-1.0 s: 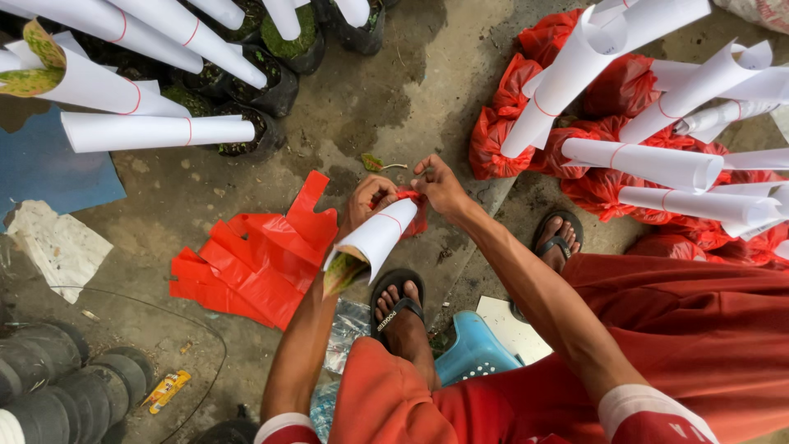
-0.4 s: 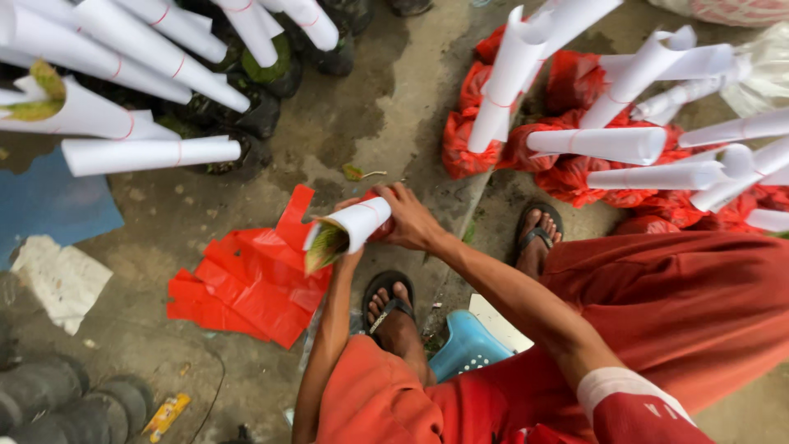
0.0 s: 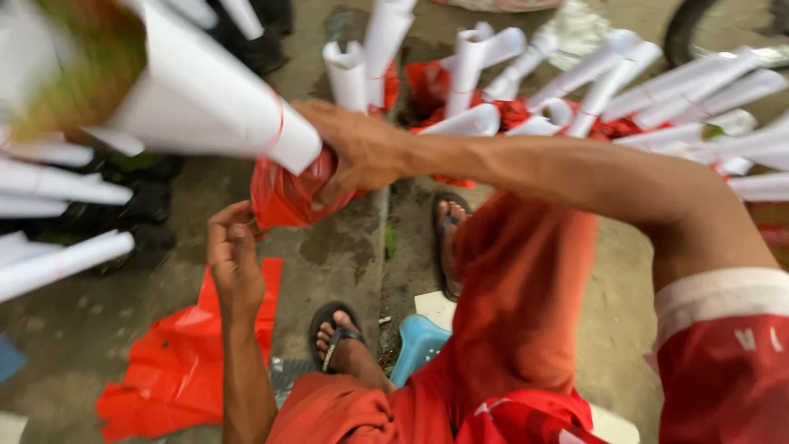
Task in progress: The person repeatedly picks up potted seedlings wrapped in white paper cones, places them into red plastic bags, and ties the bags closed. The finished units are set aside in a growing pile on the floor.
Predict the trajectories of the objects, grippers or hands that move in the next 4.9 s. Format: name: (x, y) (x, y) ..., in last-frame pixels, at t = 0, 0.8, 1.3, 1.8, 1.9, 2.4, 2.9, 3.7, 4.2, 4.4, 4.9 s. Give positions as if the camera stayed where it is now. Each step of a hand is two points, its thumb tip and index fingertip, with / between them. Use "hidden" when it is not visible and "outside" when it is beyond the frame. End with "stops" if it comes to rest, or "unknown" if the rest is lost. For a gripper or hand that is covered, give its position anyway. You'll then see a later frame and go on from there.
seedling in white paper cone with red bag: (234, 117) (708, 262) (732, 192) (738, 162) (738, 162) (738, 162) (738, 162) hidden hidden hidden hidden
seedling in printed paper cone with red bag: hidden (640, 164) (640, 164) (660, 120) (681, 114) outside outside hidden hidden hidden hidden
green-leafed seedling in white paper cone with red bag: hidden (565, 172) (565, 172) (565, 172) (565, 172) (586, 167) (699, 182) hidden hidden hidden hidden
empty red plastic bag: (203, 358) (203, 358) (203, 358) (203, 358) (203, 358) (203, 358) (203, 358) (239, 355) (244, 341) (254, 321) (255, 294)
left hand: (241, 228)/(249, 210) (322, 248)/(323, 237) (295, 253)/(292, 243) (307, 232)/(304, 226) (308, 229)/(306, 223) (364, 182)/(365, 177) (353, 196)/(355, 192) (217, 352)/(185, 378) (237, 337)/(252, 340) (224, 333)/(237, 342) (253, 309)/(259, 311)
right hand: (322, 207)/(279, 122) (622, 277)/(636, 268) (678, 191)/(719, 211) (582, 161)/(619, 153) (598, 159)/(638, 154) (553, 187)/(610, 160) (630, 178)/(689, 194) (368, 155)/(373, 149) (261, 332)/(271, 328) (263, 310)/(277, 310) (243, 291)/(254, 295)

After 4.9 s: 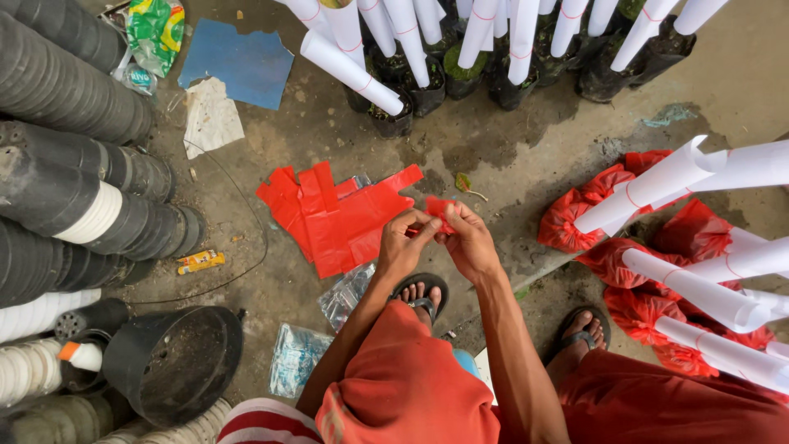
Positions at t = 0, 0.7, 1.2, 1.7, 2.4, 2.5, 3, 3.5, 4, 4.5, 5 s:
empty red plastic bag: (436, 213) (451, 213) (495, 240) (520, 257) (510, 244) (509, 241) (521, 222) (513, 225) (500, 219) (501, 228) (505, 217)
left hand: (436, 222)/(434, 227) (425, 202)/(422, 200) (451, 234)/(445, 229) (468, 227)/(455, 232) (453, 227)/(458, 235) (465, 229)/(461, 238) (486, 226)/(477, 222) (479, 217)/(474, 209) (473, 217)/(469, 213) (441, 195)/(441, 194) (465, 211)/(466, 209)
right hand: (448, 206)/(450, 217) (461, 209)/(461, 215) (480, 226)/(475, 223) (487, 220)/(484, 225) (473, 231)/(470, 237) (475, 228)/(476, 236) (490, 216)/(492, 216) (492, 225)/(492, 211) (482, 220)/(480, 225) (491, 215)/(496, 219) (491, 213)/(493, 214)

